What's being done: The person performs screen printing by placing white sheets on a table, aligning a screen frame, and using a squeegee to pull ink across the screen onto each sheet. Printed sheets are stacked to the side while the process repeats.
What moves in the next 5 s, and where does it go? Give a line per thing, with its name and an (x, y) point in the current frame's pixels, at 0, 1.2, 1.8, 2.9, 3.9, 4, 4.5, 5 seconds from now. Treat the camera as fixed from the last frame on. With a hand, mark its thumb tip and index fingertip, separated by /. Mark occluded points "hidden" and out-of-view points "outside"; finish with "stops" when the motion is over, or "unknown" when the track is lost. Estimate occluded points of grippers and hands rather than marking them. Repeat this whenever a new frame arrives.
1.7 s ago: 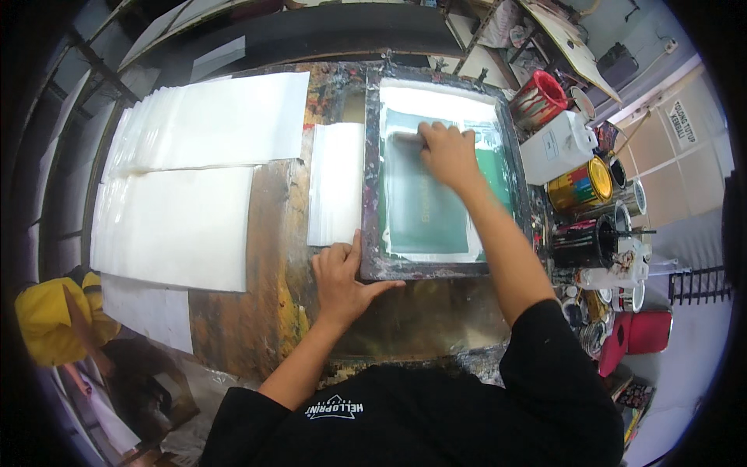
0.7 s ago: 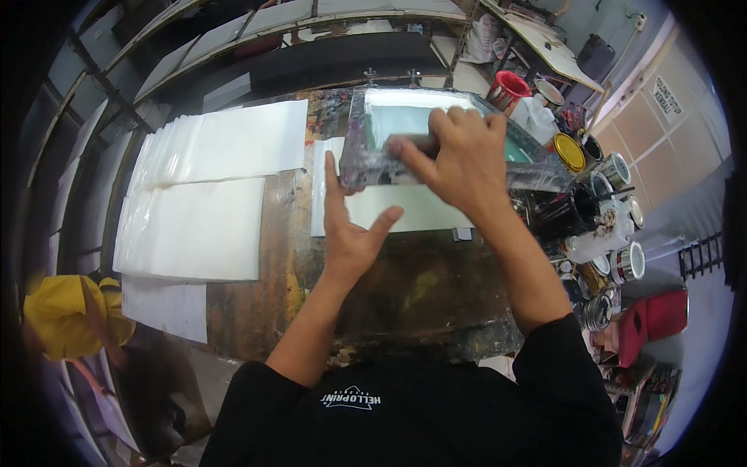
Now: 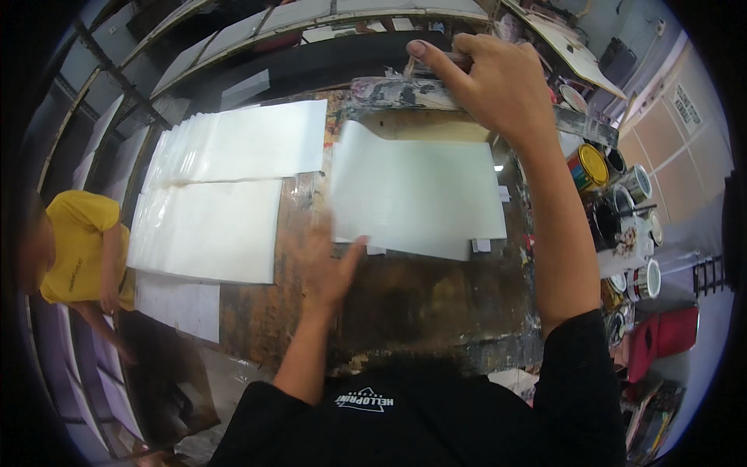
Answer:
screen printing frame with green mesh: (467, 103) (477, 88) (474, 89) (479, 91) (449, 183) (447, 181) (446, 178) (453, 178)
wooden squeegee: (449, 61) hidden hidden hidden (434, 248) (429, 222) (429, 114) (437, 232)
translucent white plastic sheet: (403, 193) (247, 260) (247, 260) hidden hidden hidden hidden hidden
translucent white plastic sheet: hidden (416, 195) (420, 195) (421, 193) (354, 192) stops
left hand: (358, 239)/(322, 211) (452, 221)/(447, 200) (486, 260)/(458, 205) (487, 269)/(473, 216) (408, 277)/(370, 228) (408, 280)/(370, 230) (410, 281)/(369, 227) (411, 264)/(373, 218)
right hand: (413, 54)/(469, 71) (411, 21)/(468, 52) (412, 23)/(476, 57) (409, 30)/(471, 56) (438, 258)/(432, 238) (435, 233)/(430, 214) (428, 122)/(425, 110) (433, 240)/(445, 219)

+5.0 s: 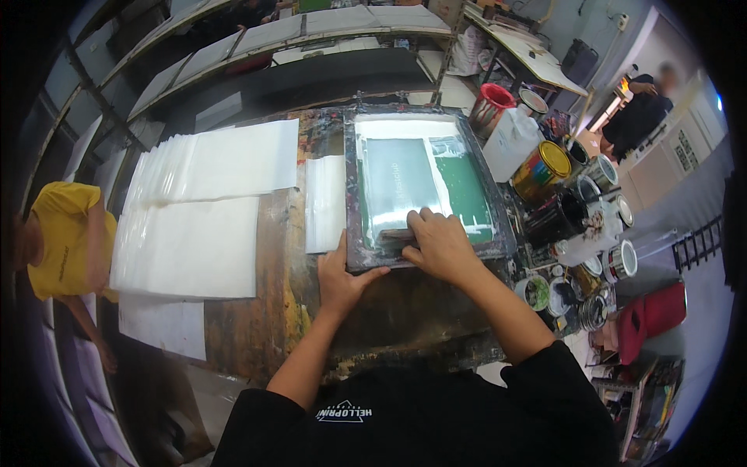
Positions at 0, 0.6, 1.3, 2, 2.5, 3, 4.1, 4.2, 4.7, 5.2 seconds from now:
screen printing frame with green mesh: (420, 184) (413, 117) (431, 113) (430, 106) (426, 143) (417, 188) (420, 184) (422, 173) (414, 118) (418, 115)
wooden squeegee: (409, 236) (408, 73) (409, 68) (409, 92) (409, 109) (407, 247) (411, 230) (412, 215) (415, 80) (415, 75)
translucent white plastic sheet: (327, 204) (386, 202) (255, 219) (250, 220) (250, 220) (250, 220) (250, 220) hidden hidden hidden
translucent white plastic sheet: hidden hidden (397, 195) (390, 203) (325, 205) (325, 205) (325, 205) (325, 205) (383, 201) (385, 200)
left hand: (386, 268)/(347, 228) (398, 271)/(350, 236) (288, 250)/(229, 225) (448, 290)/(424, 231) (398, 214)/(336, 170) (385, 281)/(344, 240) (385, 264)/(342, 226) (388, 246)/(340, 211) (393, 276)/(351, 241) (396, 244)/(354, 215)
right hand: (405, 244)/(416, 223) (374, 76)/(429, 85) (374, 71)/(418, 75) (377, 48)/(435, 86) (378, 119)/(414, 100) (414, 256)/(408, 240) (407, 243)/(420, 221) (399, 226)/(423, 201) (380, 83)/(433, 95) (376, 75)/(427, 87)

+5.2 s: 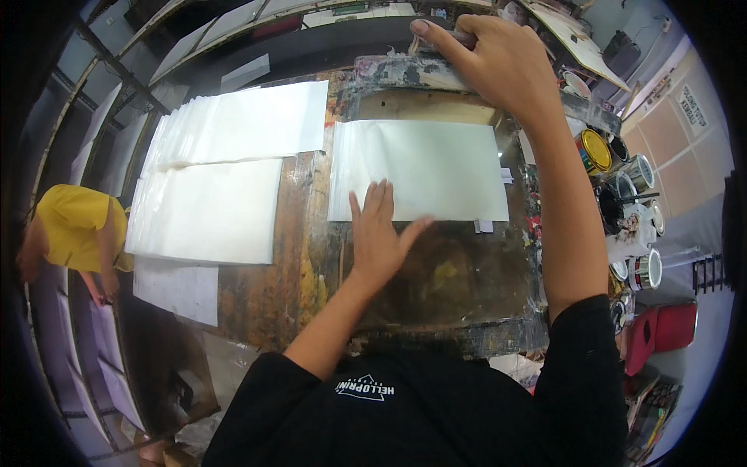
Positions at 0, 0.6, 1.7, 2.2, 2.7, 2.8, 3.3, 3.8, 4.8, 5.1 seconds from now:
screen printing frame with green mesh: (461, 82) (473, 83) (478, 73) (479, 67) (456, 158) (455, 162) (453, 161) (455, 158) (457, 64) (455, 77)
wooden squeegee: (460, 39) (456, 33) (447, 11) (442, 133) (434, 208) (434, 225) (428, 116) (429, 160) (459, 24) (452, 34)
translucent white plastic sheet: (418, 170) (264, 190) (167, 252) (167, 252) (167, 252) hidden hidden hidden hidden hidden
translucent white plastic sheet: hidden (427, 174) (422, 175) (422, 175) (355, 170) (355, 170) (355, 170) (355, 170) (416, 168) (400, 166)
left hand: (425, 218)/(383, 184) (259, 214)/(241, 195) (461, 214)/(457, 187) (463, 218)/(456, 192) (416, 244)/(369, 196) (411, 255)/(368, 205) (408, 262)/(371, 209) (408, 256)/(368, 205) (428, 233)/(378, 192) (349, 196)/(315, 171)
right hand: (417, 34)/(472, 53) (417, 25)/(472, 51) (410, 5)/(470, 40) outside/(472, 30) (449, 214)/(437, 194) (443, 239)/(434, 218) (430, 127)/(427, 114) (432, 172)/(434, 153) (421, 18)/(470, 36) (414, 32)/(467, 47)

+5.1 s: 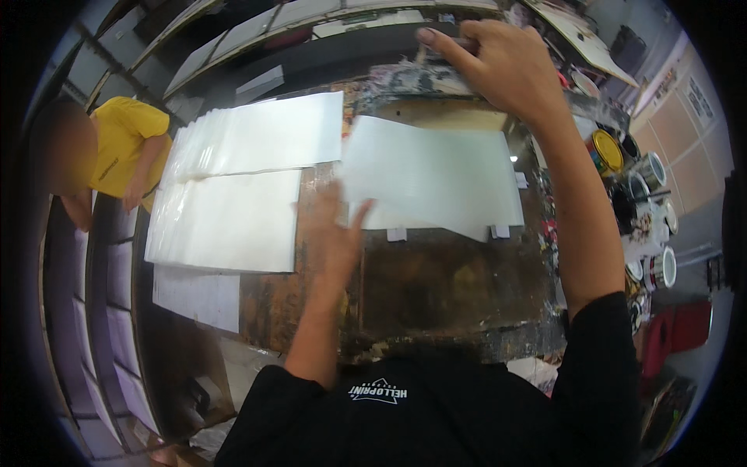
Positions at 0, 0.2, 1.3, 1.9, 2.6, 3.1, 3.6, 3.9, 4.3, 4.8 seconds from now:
screen printing frame with green mesh: (467, 86) (477, 90) (489, 90) (491, 78) (474, 162) (467, 170) (467, 168) (470, 167) (492, 132) (477, 76)
wooden squeegee: (462, 44) (456, 41) (454, 38) (456, 133) (451, 201) (443, 154) (440, 126) (455, 217) (469, 107) (466, 32)
translucent white plastic sheet: (418, 175) (323, 176) (261, 193) (261, 193) (261, 193) hidden hidden hidden hidden hidden
translucent white plastic sheet: hidden (456, 180) (442, 178) (440, 181) (373, 178) (373, 178) (373, 178) (373, 178) (373, 178) (434, 177)
left hand: (368, 205)/(334, 181) (261, 214)/(237, 198) (467, 186)/(464, 175) (486, 221)/(483, 197) (430, 244)/(390, 197) (427, 266)/(390, 219) (426, 263)/(387, 213) (428, 252)/(389, 208) (439, 209)/(389, 154) (439, 219)/(398, 186)
right hand: (425, 44)/(477, 55) (419, 35)/(479, 60) (419, 33)/(478, 63) (418, 10)/(484, 46) (465, 211)/(457, 190) (450, 165)/(445, 150) (445, 138)/(441, 123) (455, 231)/(464, 210) (434, 108)/(484, 104) (429, 18)/(484, 53)

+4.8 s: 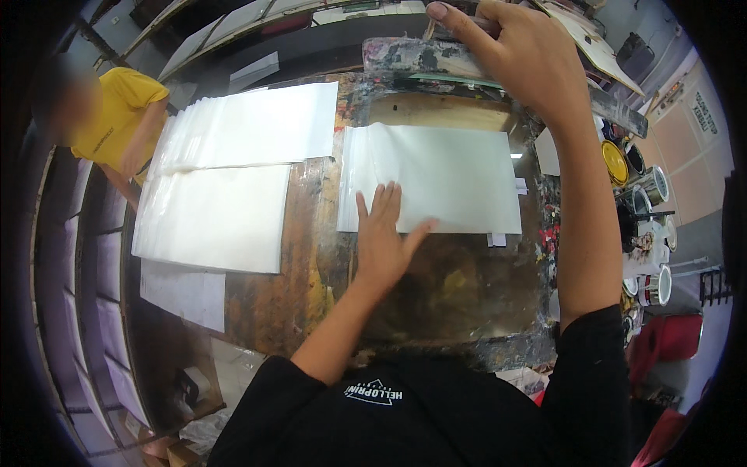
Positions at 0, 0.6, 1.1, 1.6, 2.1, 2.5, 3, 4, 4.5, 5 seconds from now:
screen printing frame with green mesh: (484, 75) (483, 89) (493, 78) (495, 89) (503, 78) (487, 116) (464, 172) (468, 169) (501, 119) (486, 77)
wooden squeegee: (476, 26) (468, 37) (468, 33) (467, 29) (464, 50) (461, 66) (443, 239) (446, 205) (481, 78) (476, 33)
translucent white plastic sheet: (430, 180) (278, 202) (287, 211) (287, 211) (287, 211) (287, 211) (287, 211) hidden hidden hidden
translucent white plastic sheet: hidden (447, 188) (440, 182) (437, 170) (432, 183) (365, 176) (365, 176) (365, 176) (365, 176) (433, 182)
left hand: (432, 224)/(391, 186) (261, 202)/(239, 187) (483, 225)/(479, 197) (484, 213)/(473, 189) (504, 259)/(487, 199) (421, 174)/(373, 129) (417, 267)/(380, 216) (415, 262)/(378, 211) (437, 206)/(382, 137) (430, 248)/(383, 206)
right hand: (435, 7)/(494, 50) (427, 35)/(484, 55) (436, 5)/(498, 44) (431, 26)/(488, 58) (434, 0)/(495, 41) (425, 73)/(477, 71) (450, 254)/(446, 234) (450, 217)/(456, 198) (443, 79)/(498, 82) (433, 20)/(493, 50)

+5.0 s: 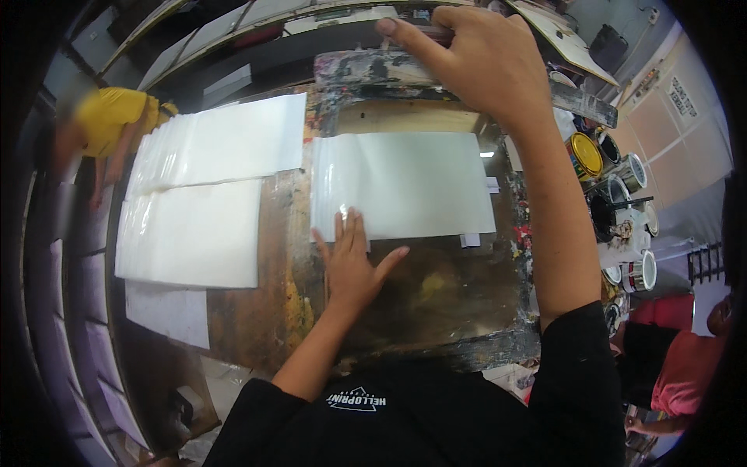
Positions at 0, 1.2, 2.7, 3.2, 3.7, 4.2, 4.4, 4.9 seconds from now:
screen printing frame with green mesh: (444, 79) (455, 82) (430, 171) (443, 167) (440, 93) (447, 74) (445, 91) (451, 87)
wooden squeegee: (432, 36) hidden (404, 106) (422, 227) (425, 39) (436, 20) (426, 41) hidden
translucent white plastic sheet: (402, 187) (222, 210) (222, 210) hidden hidden hidden hidden hidden
translucent white plastic sheet: hidden (403, 188) (334, 187) (334, 187) (400, 187) (401, 184) (346, 186) (262, 187)
translucent white plastic sheet: hidden hidden hidden hidden hidden hidden (446, 195) (409, 186)
left hand: (403, 252)/(354, 214) (461, 272)/(447, 213) (393, 277)/(350, 225) (392, 252)/(350, 209) (399, 267)/(349, 227) (367, 193)/(339, 175) (272, 205)/(256, 189) (431, 229)/(431, 204)
right hand: (386, 27)/(452, 51) (384, 12)/(457, 46) (404, 116)/(405, 104) (411, 237)/(433, 215) (381, 46)/(443, 59) (391, 17)/(445, 39) (389, 30)/(448, 59) (385, 14)/(453, 50)

